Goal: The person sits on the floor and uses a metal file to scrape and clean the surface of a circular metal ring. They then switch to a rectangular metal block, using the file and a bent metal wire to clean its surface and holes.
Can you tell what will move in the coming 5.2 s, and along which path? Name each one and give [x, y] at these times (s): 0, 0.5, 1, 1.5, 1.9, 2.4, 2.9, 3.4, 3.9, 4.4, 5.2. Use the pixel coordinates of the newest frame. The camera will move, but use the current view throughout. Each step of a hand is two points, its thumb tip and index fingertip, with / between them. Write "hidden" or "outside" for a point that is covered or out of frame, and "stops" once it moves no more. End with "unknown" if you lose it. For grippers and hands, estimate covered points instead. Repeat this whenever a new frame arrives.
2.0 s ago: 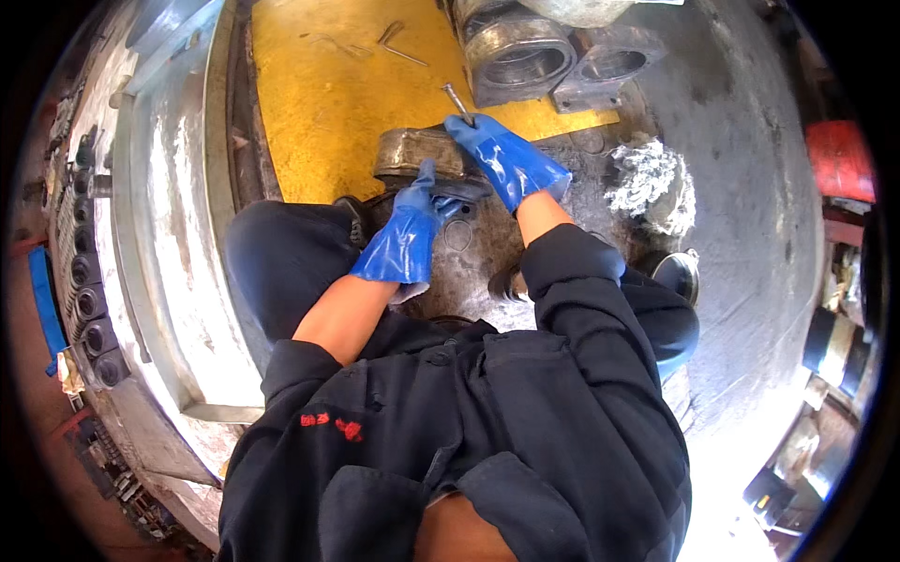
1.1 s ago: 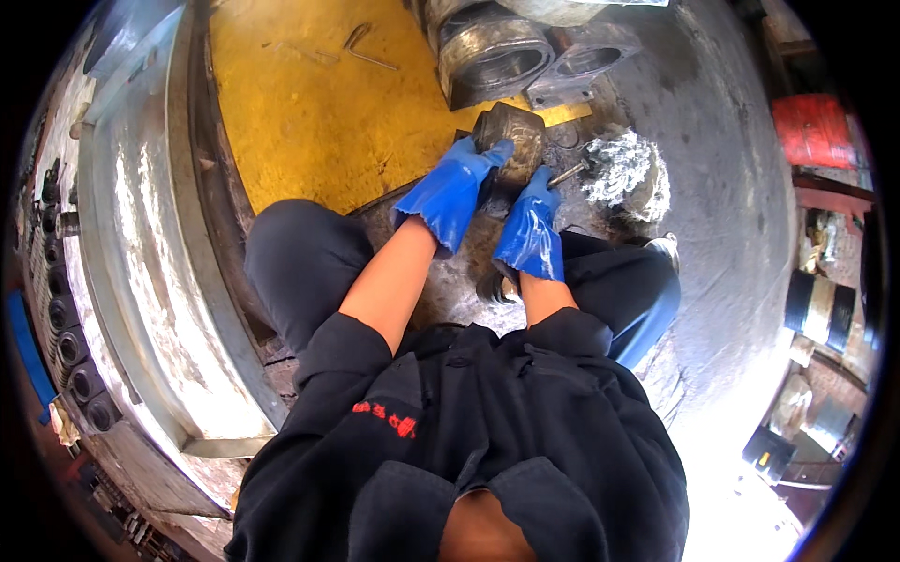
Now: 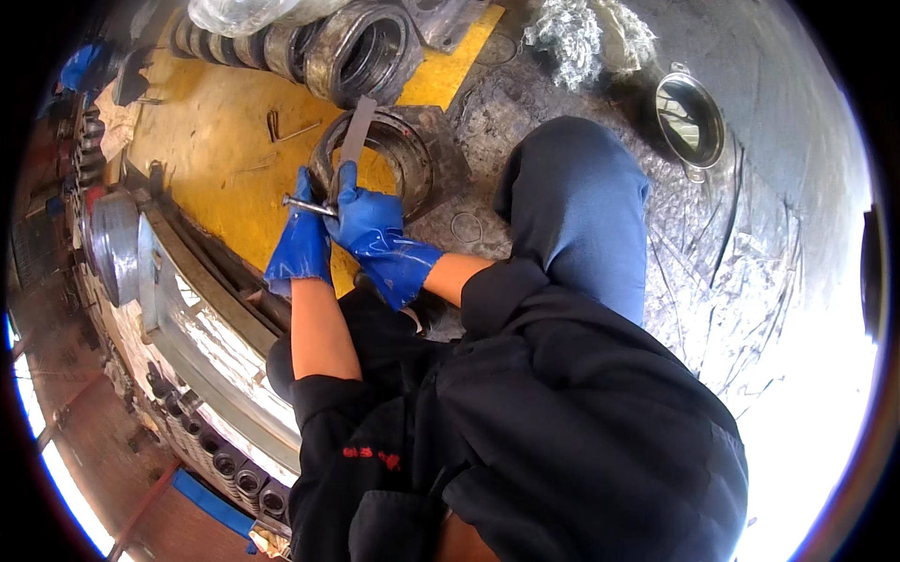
dark metal ring housing: [387, 159] [371, 167] [366, 182] [365, 194] [368, 192] [369, 193] [369, 192] [376, 185] [370, 196] [366, 200] [374, 191]
flat metal file blade: [357, 133] [340, 140] [411, 153] hidden hidden hidden hidden [446, 153] [430, 172] [423, 186] hidden
long steel bolt: [311, 207] [324, 189] [515, 153] [456, 241] [467, 235] [474, 198] [477, 205] [473, 181] [469, 192] [470, 216] [446, 170]
left hand: [300, 179]/[319, 171] [284, 178]/[312, 172] [297, 211]/[317, 196] [303, 233]/[325, 212] [306, 229]/[326, 207] [305, 234]/[324, 215] [305, 230]/[324, 214] [306, 223]/[328, 208] [304, 235]/[326, 223] [300, 239]/[326, 225] [305, 230]/[328, 215]
right hand: [330, 215]/[357, 160] [339, 199]/[353, 156] [470, 164]/[461, 154] [474, 252]/[463, 234] [491, 241]/[476, 220] [493, 211]/[479, 193] [498, 208]/[473, 182] [496, 193]/[467, 166] [485, 199]/[451, 176] [484, 204]/[445, 188] [443, 170]/[409, 152]

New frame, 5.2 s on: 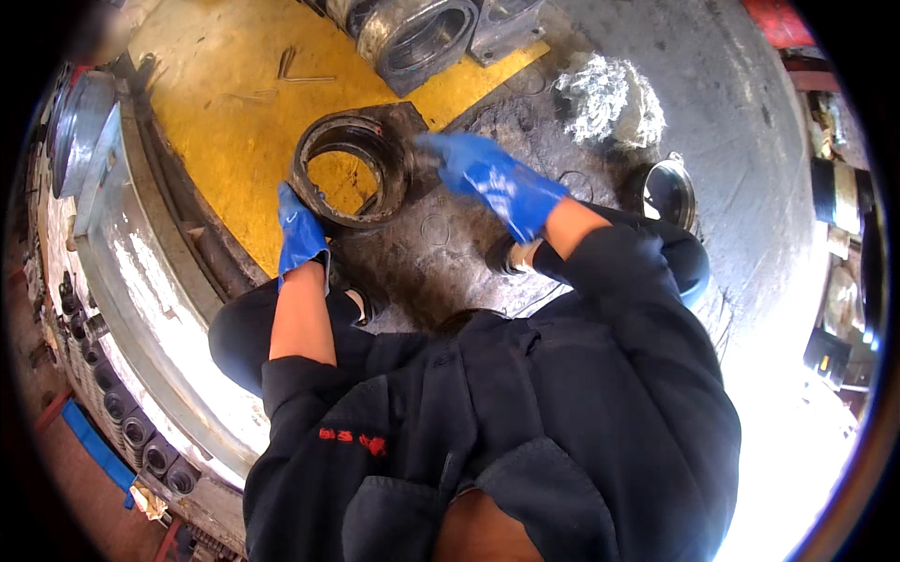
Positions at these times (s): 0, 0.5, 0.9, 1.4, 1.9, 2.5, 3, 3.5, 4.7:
flat metal file blade: hidden hidden hidden [426, 144] [426, 146] [437, 144] [436, 148] [436, 152] [348, 202]
long steel bolt: [446, 172] [440, 144] [456, 144] [457, 165] [460, 173] [460, 165] [469, 217] [461, 180] [426, 260]
right hand: [446, 171]/[419, 143] [456, 156]/[435, 130] [470, 155]/[444, 135] [469, 167]/[443, 147] [477, 179]/[450, 158] [476, 175]/[454, 153] [486, 225]/[468, 198] [478, 193]/[461, 166] [430, 244]/[383, 212]

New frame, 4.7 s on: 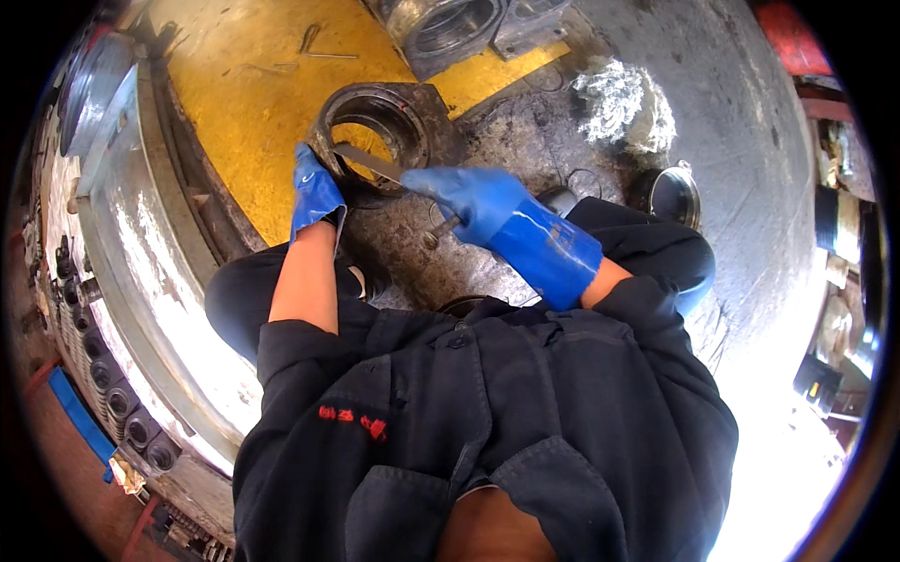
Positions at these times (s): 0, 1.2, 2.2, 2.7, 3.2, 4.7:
flat metal file blade: [371, 163] [402, 90] [371, 175] [403, 187] [432, 194] outside
long steel bolt: [443, 229] [424, 97] [454, 225] [448, 154] [461, 183] [566, 66]
right hand: [448, 214]/[406, 176] [433, 125]/[426, 108] [453, 217]/[409, 187] [442, 194]/[433, 178] [469, 209]/[466, 191] [596, 24]/[569, 12]

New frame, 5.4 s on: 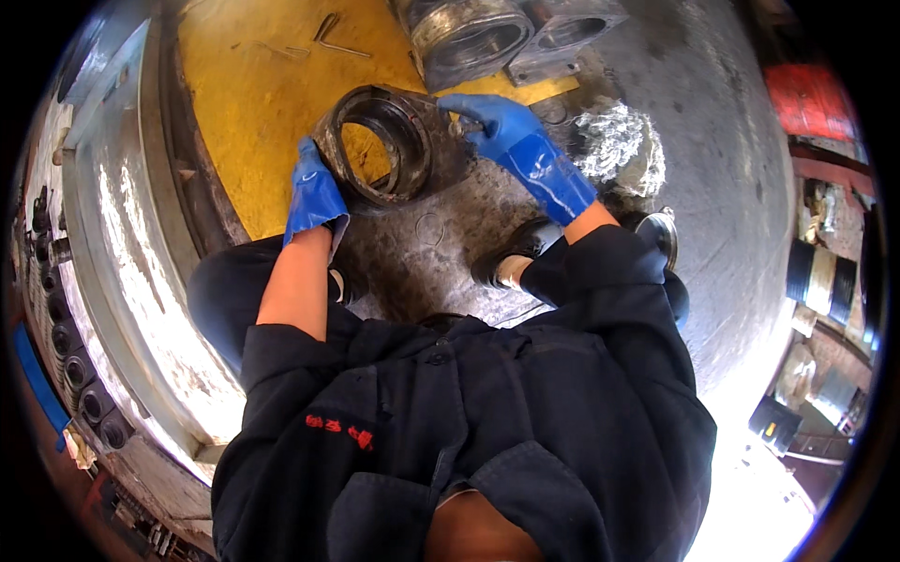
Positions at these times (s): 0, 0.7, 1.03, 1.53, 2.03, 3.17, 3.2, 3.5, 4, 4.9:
dark metal ring housing: [385, 143] [384, 146] [382, 146] [384, 146] [383, 147] [383, 146] [382, 146] [379, 145] [377, 148] [368, 149]
flat metal file blade: [419, 98] [432, 108] [463, 134] [407, 109] [429, 145] [468, 182] [468, 182] [457, 196] [406, 194] [390, 197]
long steel bolt: [468, 126] [490, 127] [502, 120] [447, 88] [479, 93] [553, 191] [552, 192] [543, 199] [497, 222] [475, 225]
left hand: [303, 138]/[336, 134] [302, 136]/[338, 133] [303, 139]/[336, 137] [303, 135]/[337, 140] [307, 134]/[328, 149] [306, 135]/[330, 145] [306, 135]/[330, 145] [304, 133]/[327, 147] [296, 145]/[323, 147] [289, 141]/[308, 140]
right hand: [473, 128]/[445, 102] [483, 128]/[462, 106] [495, 132]/[483, 124] [444, 99]/[441, 85] [463, 130]/[470, 134] [522, 183]/[513, 202] [523, 184]/[516, 204] [514, 191]/[508, 204] [464, 204]/[452, 230] [444, 210]/[430, 218]

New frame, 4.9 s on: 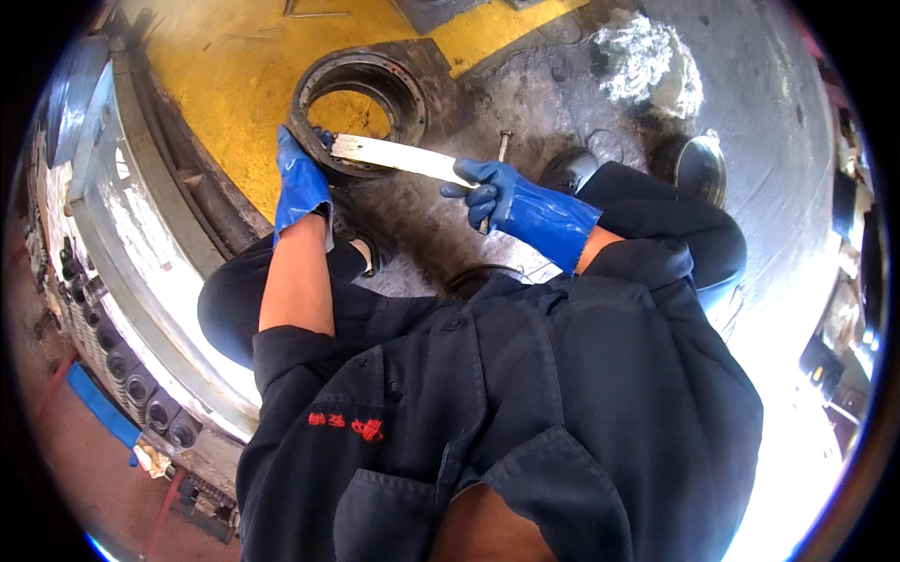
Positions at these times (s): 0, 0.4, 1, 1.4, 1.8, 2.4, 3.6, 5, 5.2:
flat metal file blade: [397, 157] [394, 175] [369, 127] [366, 127] [395, 55] hidden [459, 89] [406, 57] [378, 65]
long steel bolt: [496, 171] [487, 197] [457, 169] [454, 167] [506, 118] outside hidden [493, 34] [464, 30]
left hand: [279, 124]/[301, 117] [271, 127]/[296, 123] [272, 125]/[305, 121] [277, 129]/[306, 123] [281, 123]/[308, 111] [285, 121]/[323, 100] [283, 127]/[312, 120] [275, 130]/[314, 132] [270, 135]/[309, 136]
right hand: [459, 160]/[446, 172] [450, 182]/[435, 193] [423, 150]/[399, 166] [417, 149]/[394, 170] [477, 86]/[444, 88] outside [523, 94]/[502, 108] [464, 39]/[456, 51] [440, 37]/[431, 48]

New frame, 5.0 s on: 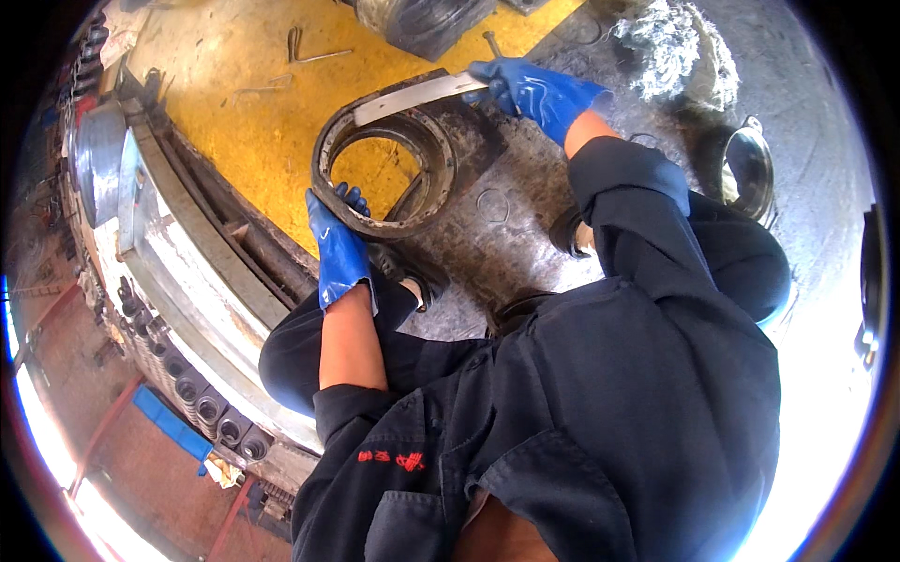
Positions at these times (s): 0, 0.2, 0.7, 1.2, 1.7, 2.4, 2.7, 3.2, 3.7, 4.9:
dark metal ring housing: [391, 160] [385, 165] [394, 159] [386, 168] [390, 166] [389, 161] [383, 152] [391, 148] [388, 134] [384, 147]
flat metal file blade: [413, 97] [387, 112] [399, 99] [381, 110] [376, 123] [388, 135] [390, 140] [384, 179] [357, 187] [409, 136]
long steel bolt: [496, 53] [465, 55] [477, 46] [455, 46] [433, 48] [478, 67] [501, 87] [498, 169] [408, 188] [399, 180]
left hand: [304, 191]/[343, 184] [299, 196]/[339, 189] [305, 190]/[346, 183] [300, 194]/[341, 188] [301, 194]/[342, 187] [305, 190]/[341, 182] [297, 188]/[320, 173] [305, 178]/[332, 163] [311, 169]/[337, 151] [305, 180]/[330, 164]
right hand: [468, 65]/[463, 79] [441, 69]/[437, 81] [452, 60]/[450, 69] [423, 62]/[422, 75] [411, 70]/[416, 83] [446, 85]/[444, 102] [459, 101]/[460, 115] [454, 176]/[442, 181] [379, 223]/[374, 218] [441, 184]/[435, 153]

